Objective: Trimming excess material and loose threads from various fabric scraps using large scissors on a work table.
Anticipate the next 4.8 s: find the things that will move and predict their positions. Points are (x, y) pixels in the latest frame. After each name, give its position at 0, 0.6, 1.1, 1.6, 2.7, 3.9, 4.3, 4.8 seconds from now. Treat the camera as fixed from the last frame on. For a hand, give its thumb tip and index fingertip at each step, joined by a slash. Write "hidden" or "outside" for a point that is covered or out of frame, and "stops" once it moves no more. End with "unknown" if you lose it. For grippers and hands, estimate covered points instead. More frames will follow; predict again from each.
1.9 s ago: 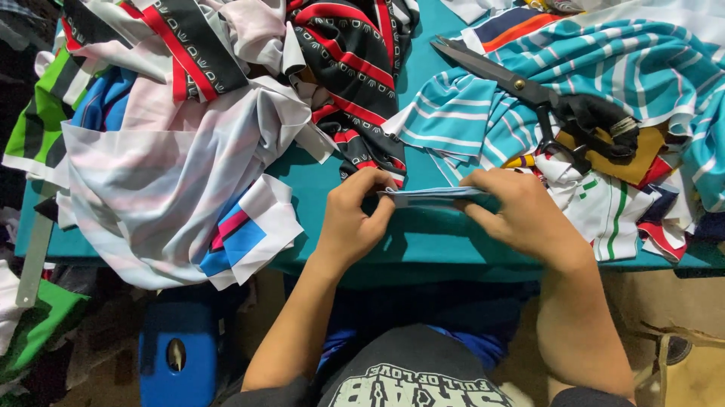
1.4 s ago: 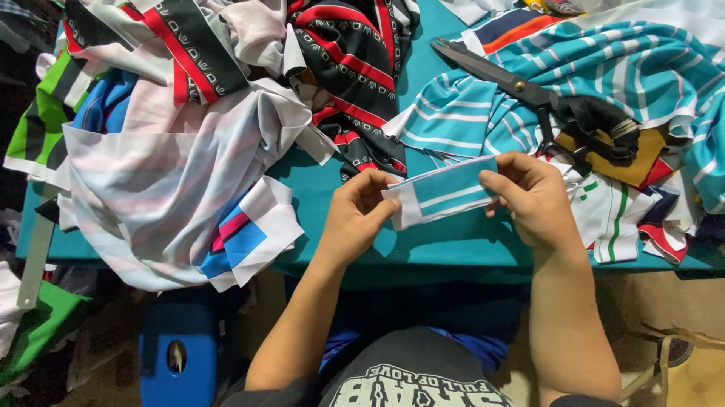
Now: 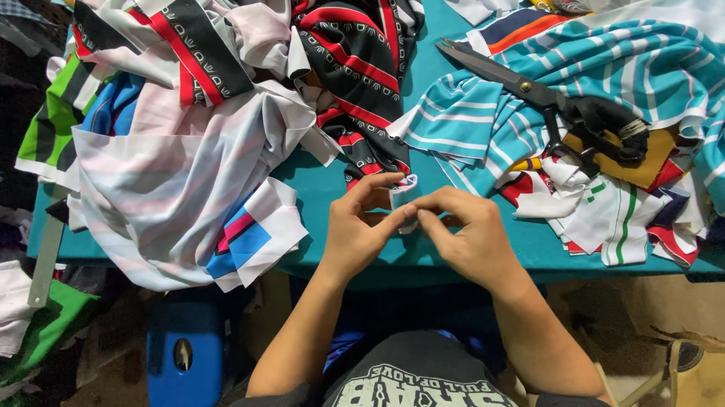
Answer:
teal fabric strip with white stripes: (404, 200) (439, 199) (439, 196) (434, 207) (444, 200) (428, 200) (432, 192) (430, 187)
left hand: (413, 208)/(404, 174) (428, 207)/(424, 187) (425, 202)/(426, 193) (438, 218)/(436, 173) (429, 209)/(434, 199) (419, 199)/(419, 190) (427, 204)/(428, 197) (415, 191)/(414, 192)
right hand: (421, 211)/(409, 202) (445, 207)/(436, 197) (441, 202)/(435, 191) (442, 210)/(433, 204) (448, 204)/(455, 176) (431, 203)/(437, 187) (434, 203)/(443, 203) (436, 197)/(438, 188)

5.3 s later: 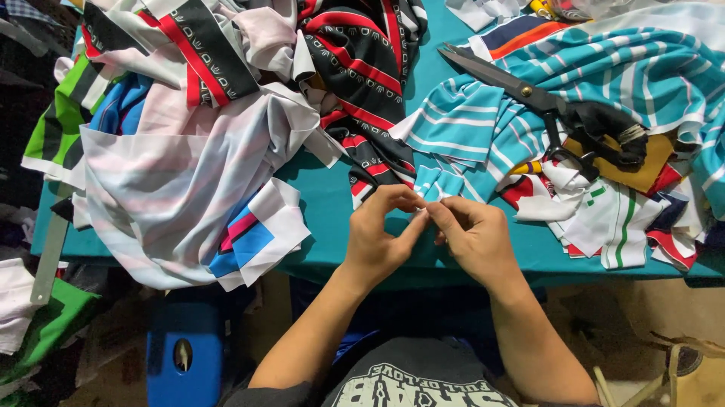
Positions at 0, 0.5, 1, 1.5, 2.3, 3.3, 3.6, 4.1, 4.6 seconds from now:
teal fabric strip with white stripes: (436, 187) (436, 194) (469, 243) (516, 251) (475, 212) (463, 210) (471, 198) (463, 194) (463, 194)
left hand: (428, 210)/(422, 198) (421, 204)/(412, 177) (463, 245)/(470, 179) (439, 242)/(436, 247) (377, 207)/(382, 198) (368, 205)/(369, 205) (378, 198)/(369, 193) (375, 192)/(364, 173) (367, 185)/(366, 183)
right hand: (429, 199)/(428, 223) (444, 199)/(437, 225) (496, 244)/(469, 226) (619, 238)/(597, 250) (585, 193)/(587, 189) (567, 189)/(565, 190) (580, 188)/(579, 193) (575, 191)/(575, 190) (577, 191)/(582, 188)

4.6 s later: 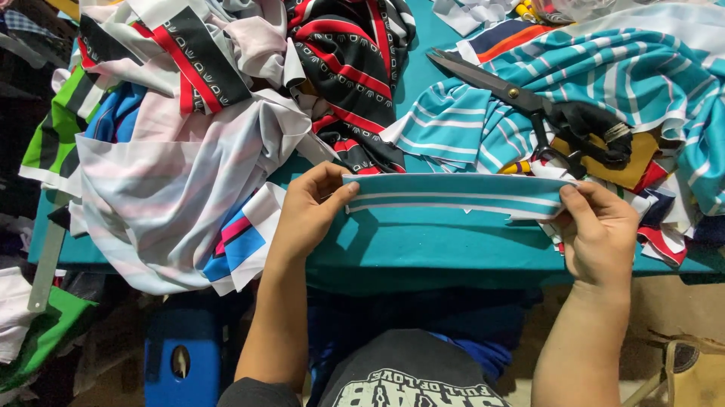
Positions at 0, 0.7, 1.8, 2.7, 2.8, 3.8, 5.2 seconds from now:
teal fabric strip with white stripes: (453, 193) (448, 183) (447, 207) (447, 204) (443, 210) (447, 200) (416, 202)
left hand: (358, 186)/(357, 184) (343, 175)/(344, 170) (450, 202)/(447, 188) (433, 208)/(433, 170) (442, 227)/(457, 177) (418, 203)/(422, 192) (408, 186)/(414, 168)
right hand: (566, 189)/(570, 186) (553, 170)/(557, 170) (452, 193)/(453, 191) (464, 201)/(463, 197) (460, 214)/(457, 212) (487, 185)/(485, 184) (416, 211)/(416, 204)

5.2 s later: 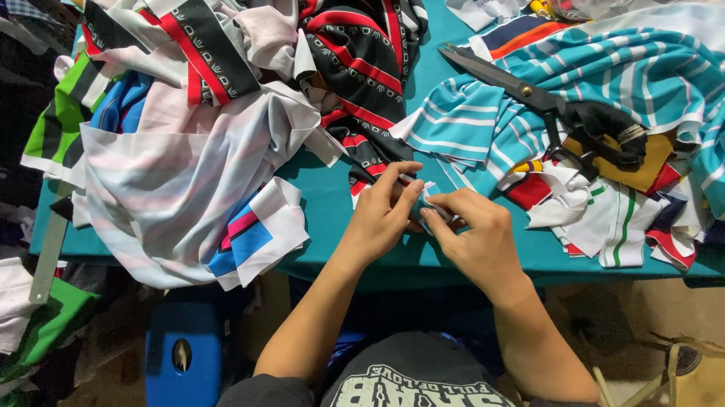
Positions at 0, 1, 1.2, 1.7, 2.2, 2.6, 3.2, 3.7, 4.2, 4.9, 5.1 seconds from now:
teal fabric strip with white stripes: (426, 200) (427, 203) (432, 203) (454, 188) (434, 203) (437, 208) (452, 206) (447, 205) (438, 211) (433, 200) (436, 203)
left hand: (419, 185)/(425, 166) (425, 186)/(427, 166) (433, 197)/(426, 169) (423, 204)/(421, 175) (425, 188)/(428, 175) (438, 205)/(425, 161) (437, 215)/(449, 204) (438, 216)/(446, 193) (432, 209)/(438, 200) (430, 205)/(427, 193) (430, 205)/(428, 192)
right hand: (426, 210)/(425, 203) (429, 210)/(425, 205) (448, 194)/(448, 190) (491, 171)/(492, 168) (428, 209)/(434, 197) (451, 211)/(447, 199) (451, 213)/(447, 191) (458, 213)/(455, 199) (448, 226)/(440, 203) (437, 212)/(430, 199) (443, 212)/(432, 192)

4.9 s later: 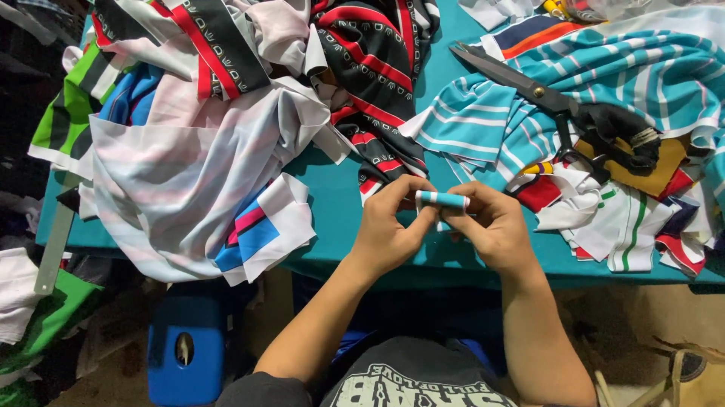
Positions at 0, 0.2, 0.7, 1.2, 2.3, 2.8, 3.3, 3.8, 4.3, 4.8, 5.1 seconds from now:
teal fabric strip with white stripes: (442, 200) (445, 203) (447, 204) (445, 204) (455, 200) (454, 205) (450, 204) (443, 211) (451, 213) (445, 207) (450, 204)
left hand: (440, 206)/(437, 193) (440, 205)/(438, 192) (427, 202)/(440, 185) (425, 200)/(437, 186) (439, 202)/(450, 202) (439, 199)/(454, 204) (438, 205)/(443, 193) (432, 209)/(440, 193) (426, 200)/(443, 193) (437, 211)/(439, 185) (441, 214)/(443, 186)
right hand: (445, 212)/(439, 200) (452, 212)/(441, 193) (465, 207)/(451, 199) (467, 208)/(447, 205) (455, 206)/(442, 179) (460, 213)/(446, 189) (456, 216)/(445, 195) (460, 212)/(445, 198) (475, 216)/(447, 205) (447, 217)/(444, 194) (450, 210)/(447, 194)

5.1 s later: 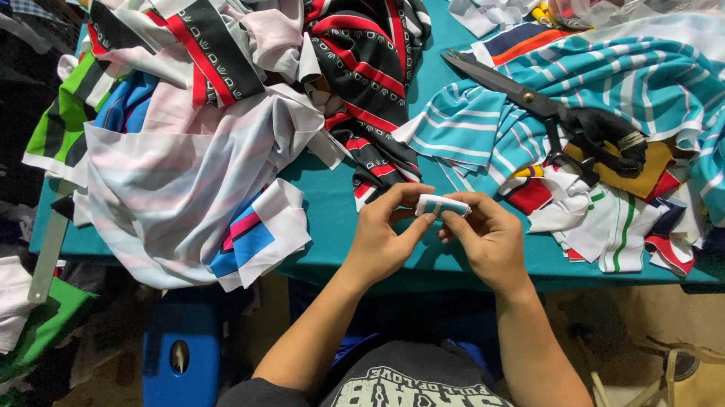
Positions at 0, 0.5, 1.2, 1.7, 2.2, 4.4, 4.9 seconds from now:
teal fabric strip with white stripes: (443, 207) (446, 209) (451, 214) (461, 204) (496, 175) hidden hidden
left hand: (434, 217)/(436, 190) (438, 215)/(442, 203) (446, 221)/(448, 210) (456, 204)/(463, 196) (489, 175)/(496, 164) (457, 167)/(465, 158) (465, 151)/(465, 146)
right hand: (443, 213)/(440, 197) (444, 216)/(437, 209) (449, 217)/(438, 210) (469, 214)/(456, 204) (500, 191)/(490, 182) unknown

